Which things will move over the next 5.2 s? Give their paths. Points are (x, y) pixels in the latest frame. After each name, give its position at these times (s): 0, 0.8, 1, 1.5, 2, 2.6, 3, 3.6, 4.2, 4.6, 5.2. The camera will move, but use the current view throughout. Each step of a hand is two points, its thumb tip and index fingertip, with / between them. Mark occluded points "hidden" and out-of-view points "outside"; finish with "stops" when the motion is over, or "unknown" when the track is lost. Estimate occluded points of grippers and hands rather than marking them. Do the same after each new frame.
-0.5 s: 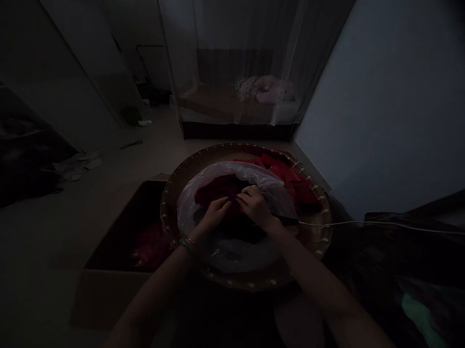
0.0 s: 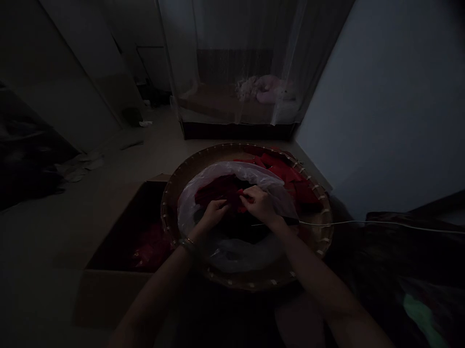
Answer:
red foil packet: (235, 199) (235, 202) (233, 201) (235, 200) (233, 202) (233, 208) (233, 206) (233, 205) (229, 202) (224, 200) (222, 200)
left hand: (234, 206)/(235, 211) (228, 196)/(233, 198) (224, 193)/(226, 200) (222, 192)/(226, 190) (211, 189)/(220, 188) (232, 203)/(237, 206) (236, 211)/(239, 201) (233, 203)/(238, 202) (224, 193)/(233, 195) (219, 193)/(224, 189) (218, 196)/(221, 184)
right hand: (241, 197)/(240, 198) (238, 200)/(234, 200) (241, 195)/(236, 201) (244, 192)/(238, 200) (246, 191)/(238, 199) (236, 205)/(239, 213) (236, 203)/(237, 210) (236, 200)/(239, 208) (239, 210)/(235, 211) (241, 230)/(227, 221) (236, 226)/(227, 219)

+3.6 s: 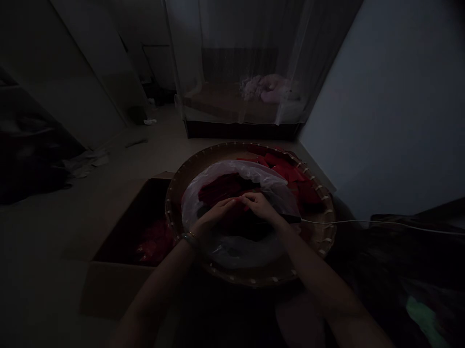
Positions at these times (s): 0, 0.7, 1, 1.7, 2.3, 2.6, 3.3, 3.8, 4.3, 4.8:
red foil packet: (236, 203) (232, 200) (227, 198) (225, 198) (223, 194) (229, 198) (235, 206) stops
left hand: (236, 201)/(241, 200) (227, 191)/(236, 193) (223, 191)/(228, 187) (221, 193)/(224, 182) (220, 195)/(222, 179) (232, 206)/(232, 186) (241, 215)/(242, 202) (241, 214)/(243, 202) (239, 213)/(241, 199) (237, 211)/(239, 198)
right hand: (239, 198)/(242, 206) (242, 208)/(238, 209) (243, 228)/(229, 218) (238, 224)/(230, 217) (250, 193)/(245, 192) (252, 192)/(249, 189) (260, 183)/(252, 182) (257, 180)/(247, 181) (252, 183)/(239, 183) (242, 208)/(239, 199)

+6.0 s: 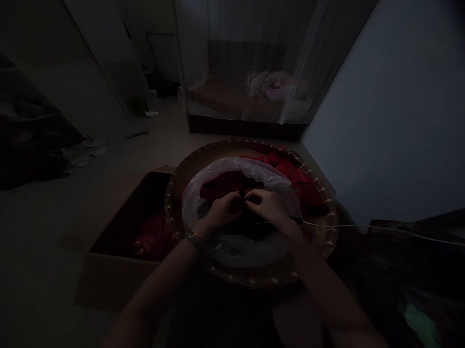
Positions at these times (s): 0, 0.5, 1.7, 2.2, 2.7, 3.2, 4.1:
red foil packet: (238, 202) (240, 202) (229, 202) (230, 200) (231, 200) (232, 201) (237, 197)
left hand: (239, 210)/(243, 199) (239, 211)/(243, 197) (228, 203)/(236, 199) (229, 204)/(235, 201) (228, 203)/(236, 202) (228, 203)/(234, 203) (236, 201)/(235, 186)
right hand: (247, 202)/(244, 199) (247, 197)/(240, 193) (241, 222)/(237, 221) (240, 192)/(238, 187) (240, 195)/(238, 191) (241, 200)/(238, 199) (243, 200)/(241, 200)

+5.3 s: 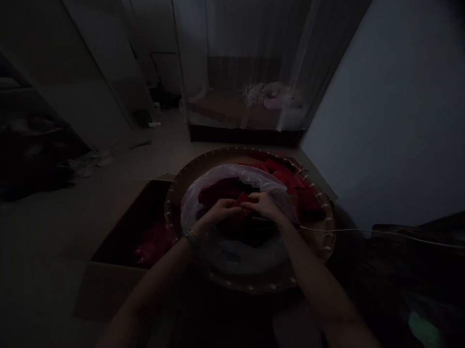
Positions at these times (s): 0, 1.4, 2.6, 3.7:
red foil packet: (241, 203) (238, 197) (245, 213) (248, 214)
left hand: (245, 209)/(243, 208) (243, 203)/(241, 202) (252, 224)/(252, 214) (246, 230)/(248, 227)
right hand: (242, 204)/(244, 206) (252, 202)/(252, 199) (254, 207)/(252, 202) (258, 203)/(259, 198)

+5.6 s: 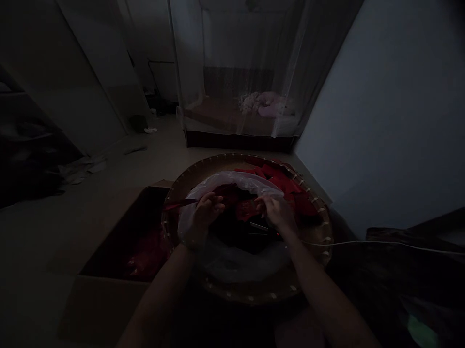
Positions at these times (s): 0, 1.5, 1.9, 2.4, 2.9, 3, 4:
left hand: (219, 197)/(222, 196) (235, 205)/(234, 198) (237, 208)/(237, 211) (237, 212)/(238, 214) (238, 211)/(241, 211) (237, 211)/(241, 209) (226, 195)/(235, 196)
right hand: (259, 198)/(253, 202) (251, 200)/(249, 201) (244, 206)/(242, 189) (246, 204)/(239, 196) (247, 204)/(241, 200) (245, 205)/(243, 203) (245, 202)/(236, 204)

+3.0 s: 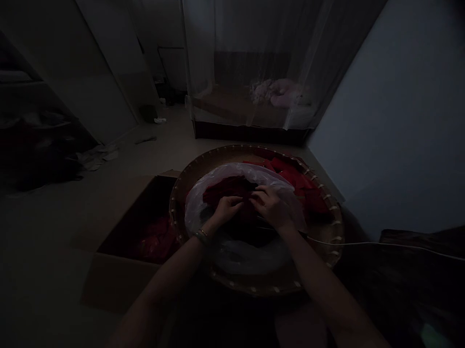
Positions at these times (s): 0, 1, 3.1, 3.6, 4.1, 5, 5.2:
red foil packet: (246, 199) (244, 201) (228, 198) stops
left hand: (243, 204)/(247, 202) (233, 187)/(241, 189) (234, 205)/(229, 192) stops

